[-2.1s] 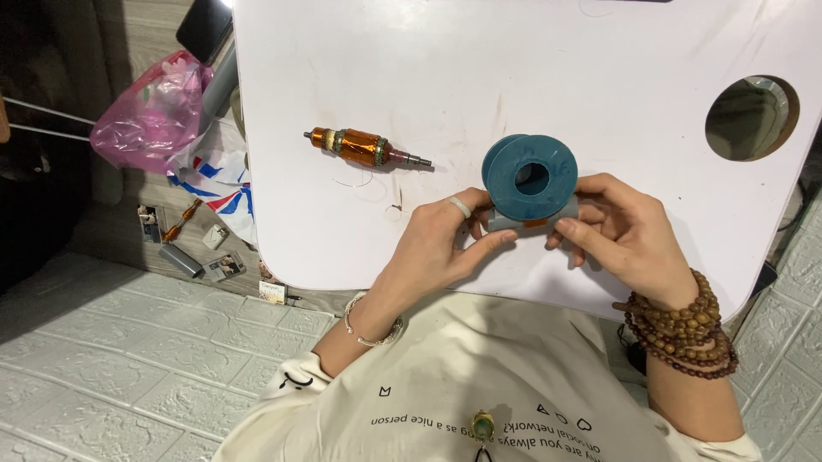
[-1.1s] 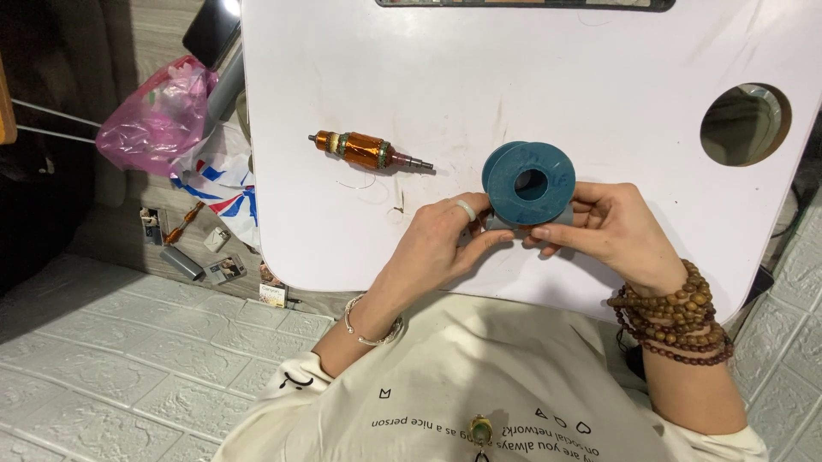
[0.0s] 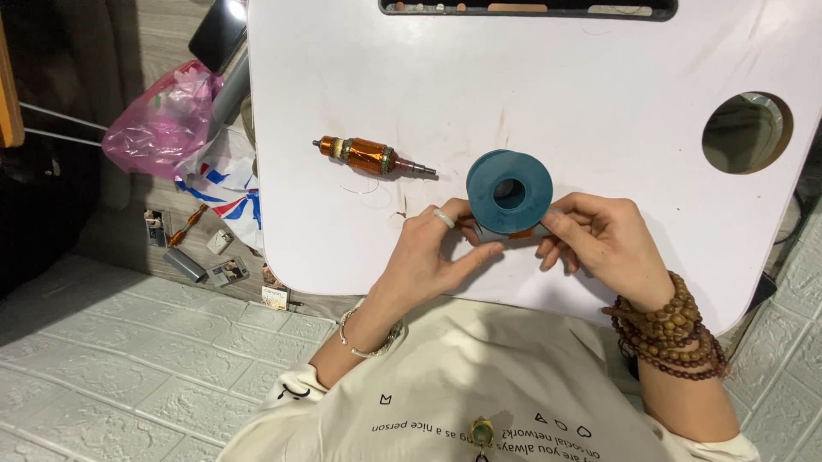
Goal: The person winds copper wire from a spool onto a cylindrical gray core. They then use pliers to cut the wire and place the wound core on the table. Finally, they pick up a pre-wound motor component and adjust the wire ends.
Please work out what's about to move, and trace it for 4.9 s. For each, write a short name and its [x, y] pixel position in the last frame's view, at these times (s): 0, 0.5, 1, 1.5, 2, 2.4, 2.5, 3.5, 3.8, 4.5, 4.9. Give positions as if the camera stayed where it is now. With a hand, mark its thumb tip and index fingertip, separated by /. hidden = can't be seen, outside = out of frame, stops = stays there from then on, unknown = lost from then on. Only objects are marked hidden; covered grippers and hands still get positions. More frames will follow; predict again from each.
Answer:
gray cylindrical core with copper winding: [516, 235] [514, 232] [519, 235] [520, 236] [518, 234] [519, 232] [518, 231] [532, 220] [533, 226] [524, 235] [517, 229]
right hand: [553, 216]/[540, 223] [547, 213]/[534, 225] [540, 238]/[531, 211] [534, 242]/[517, 213] [549, 223]/[536, 222] [550, 211]/[539, 223] [551, 210]/[539, 224] [559, 222]/[553, 186] [556, 214]/[549, 190] [551, 215]/[545, 208] [548, 212]/[536, 204]

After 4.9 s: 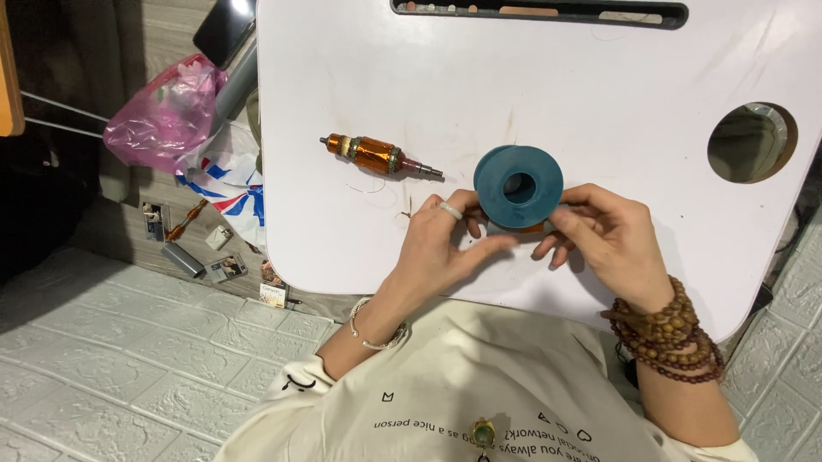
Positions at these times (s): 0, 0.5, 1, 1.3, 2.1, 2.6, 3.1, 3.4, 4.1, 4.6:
teal copper wire spool: [519, 186] [522, 180] [526, 179] [526, 178] [531, 181] [531, 185] [532, 181] [540, 188] [539, 196] [535, 198]
right hand: [559, 213]/[547, 205] [551, 207]/[547, 238] [552, 229]/[559, 233] [557, 233]/[559, 200] [559, 233]/[559, 199] [557, 249]/[565, 196] [561, 243]/[563, 194] [562, 233]/[549, 204] [558, 259]/[560, 223] [555, 255]/[555, 217]

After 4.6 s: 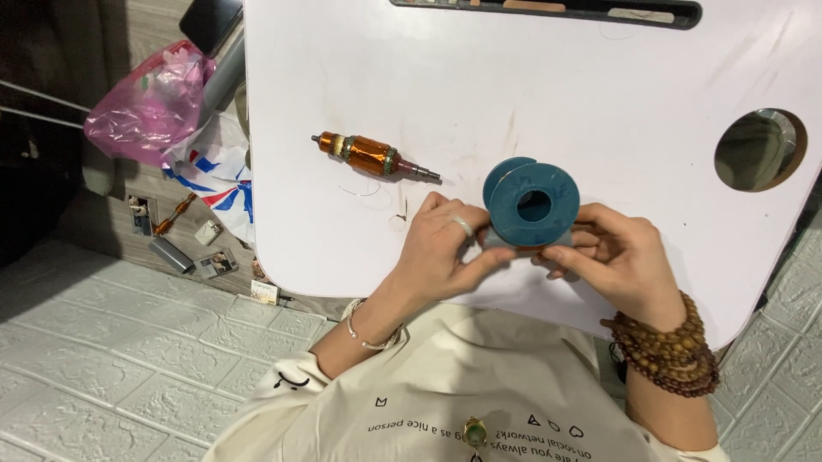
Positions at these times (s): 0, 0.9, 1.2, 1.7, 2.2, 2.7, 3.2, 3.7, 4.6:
teal copper wire spool: [532, 203] [523, 197] [529, 198] [535, 200] [536, 201] [541, 197] [544, 192] [539, 190] [546, 188]
gray cylindrical core with copper winding: [528, 249] [536, 241] [535, 244] [537, 246] [538, 246] [546, 244] [545, 238] stops
left hand: [515, 257]/[496, 229] [516, 254]/[496, 229] [511, 255]/[499, 226] [514, 254]/[504, 219] [516, 253]/[508, 224] [525, 257]/[513, 222] [532, 252]/[511, 219] [529, 250]/[510, 222] [519, 250]/[509, 219]
right hand: [552, 261]/[552, 222] [562, 245]/[561, 214] [564, 226]/[548, 224] [569, 230]/[548, 230] [553, 254]/[551, 213] [577, 229]/[564, 205] [572, 229]/[557, 201] [564, 230]/[548, 207] [569, 241]/[561, 203]

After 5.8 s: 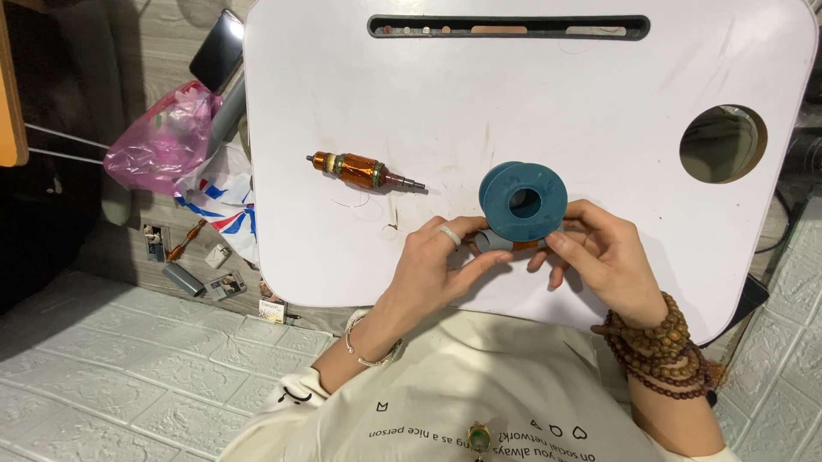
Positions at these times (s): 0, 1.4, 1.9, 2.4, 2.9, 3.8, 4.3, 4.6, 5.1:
teal copper wire spool: [523, 201] [513, 204] [514, 207] [515, 210] [518, 216] [513, 220] [511, 219] [516, 221] [516, 226]
gray cylindrical core with copper winding: [520, 244] [523, 248] [526, 250] [523, 253] [529, 260] [526, 263] [524, 262] [526, 264] [529, 268]
left hand: [504, 257]/[489, 225] [506, 250]/[483, 245] [503, 259]/[489, 232] [509, 267]/[486, 230] [507, 260]/[483, 246] [508, 271]/[483, 265] [506, 269]/[490, 241] [511, 270]/[492, 242] [514, 263]/[486, 271]
right hand: [552, 233]/[538, 216] [539, 239]/[533, 216] [541, 237]/[529, 224] [529, 245]/[522, 249] [515, 266]/[527, 256] [528, 259]/[541, 253] [526, 244]/[540, 252] [520, 238]/[540, 252] [517, 230]/[537, 258]

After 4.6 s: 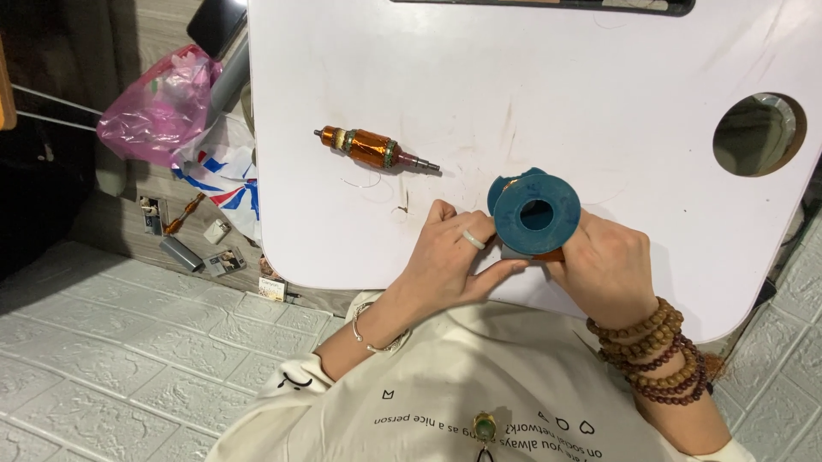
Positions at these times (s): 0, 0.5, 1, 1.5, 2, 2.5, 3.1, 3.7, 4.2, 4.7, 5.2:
left hand: [528, 263]/[509, 233] [531, 255]/[501, 262] [528, 266]/[505, 250] [534, 273]/[498, 260] [518, 251]/[492, 271] [521, 259]/[502, 242] [512, 265]/[499, 236] [518, 266]/[495, 241] [518, 259]/[504, 242] [509, 266]/[499, 231] [519, 257]/[505, 244]
right hand: [537, 229]/[558, 245] [534, 221]/[554, 251] [532, 241]/[553, 251] [529, 246]/[549, 240] [537, 239]/[552, 247] [523, 243]/[542, 250] [526, 244]/[544, 252] [525, 251]/[547, 256] [524, 248]/[545, 253] [527, 248]/[549, 254] [536, 257]/[548, 239]

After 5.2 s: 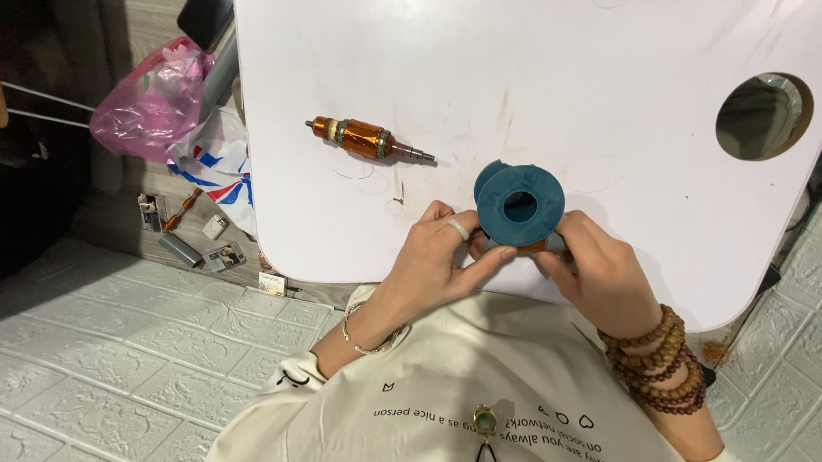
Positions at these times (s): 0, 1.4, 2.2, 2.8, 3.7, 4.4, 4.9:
teal copper wire spool: [519, 204] [517, 170] [506, 177] [502, 177] [500, 182] [505, 184] [505, 190]
gray cylindrical core with copper winding: [527, 248] [506, 238] [506, 235] [515, 230] [506, 235] [523, 234] [523, 239]
left hand: [512, 251]/[498, 238] [511, 255]/[512, 218] [498, 238]/[499, 233] [496, 235]/[499, 224] [504, 251]/[494, 231] [490, 249]/[498, 229] [488, 254]/[495, 233]
right hand: [530, 251]/[541, 233] [526, 250]/[528, 221] [548, 276]/[504, 238] [538, 252]/[519, 231] [534, 255]/[535, 249] [552, 256]/[561, 243] [557, 255]/[555, 214]

